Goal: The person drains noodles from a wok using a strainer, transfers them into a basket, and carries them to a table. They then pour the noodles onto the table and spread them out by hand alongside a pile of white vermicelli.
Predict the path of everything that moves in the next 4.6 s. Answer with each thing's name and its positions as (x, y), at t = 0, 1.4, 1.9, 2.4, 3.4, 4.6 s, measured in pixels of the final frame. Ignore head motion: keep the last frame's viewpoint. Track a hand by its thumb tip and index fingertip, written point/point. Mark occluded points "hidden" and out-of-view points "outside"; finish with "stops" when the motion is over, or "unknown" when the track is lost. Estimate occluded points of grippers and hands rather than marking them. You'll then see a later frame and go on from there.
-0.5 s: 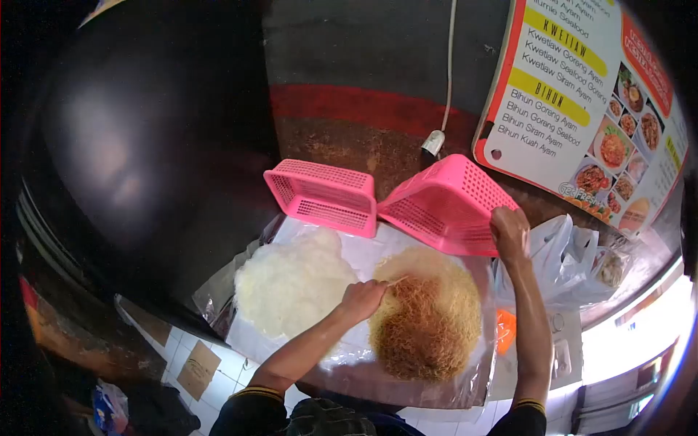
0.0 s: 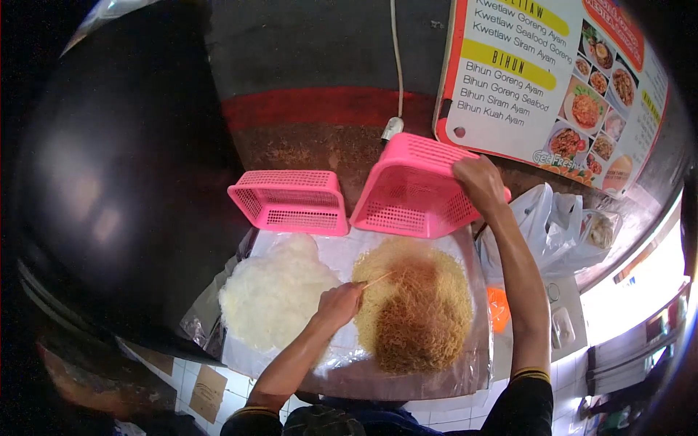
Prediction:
wooden chopsticks: (376, 280) (446, 290) (451, 283) (448, 333) (435, 349) (422, 351)
left hand: (360, 295)/(366, 283) (392, 354)/(387, 344) (311, 427)/(307, 427) (275, 434)/(275, 433) (266, 435)/outside (268, 431)/(269, 432)
right hand: (460, 174)/(462, 171) (460, 301)/(460, 298) (458, 289)/(459, 287) (458, 342)/(461, 340) (452, 359)/(455, 359) (427, 364)/(435, 354)

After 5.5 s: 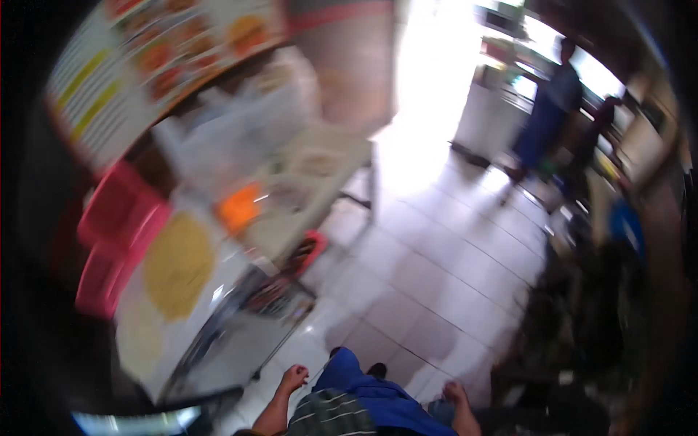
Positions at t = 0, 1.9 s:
left hand: (308, 372)/(307, 371) (519, 162)/(516, 164)
right hand: (445, 384)/(442, 384) (574, 236)/(569, 237)

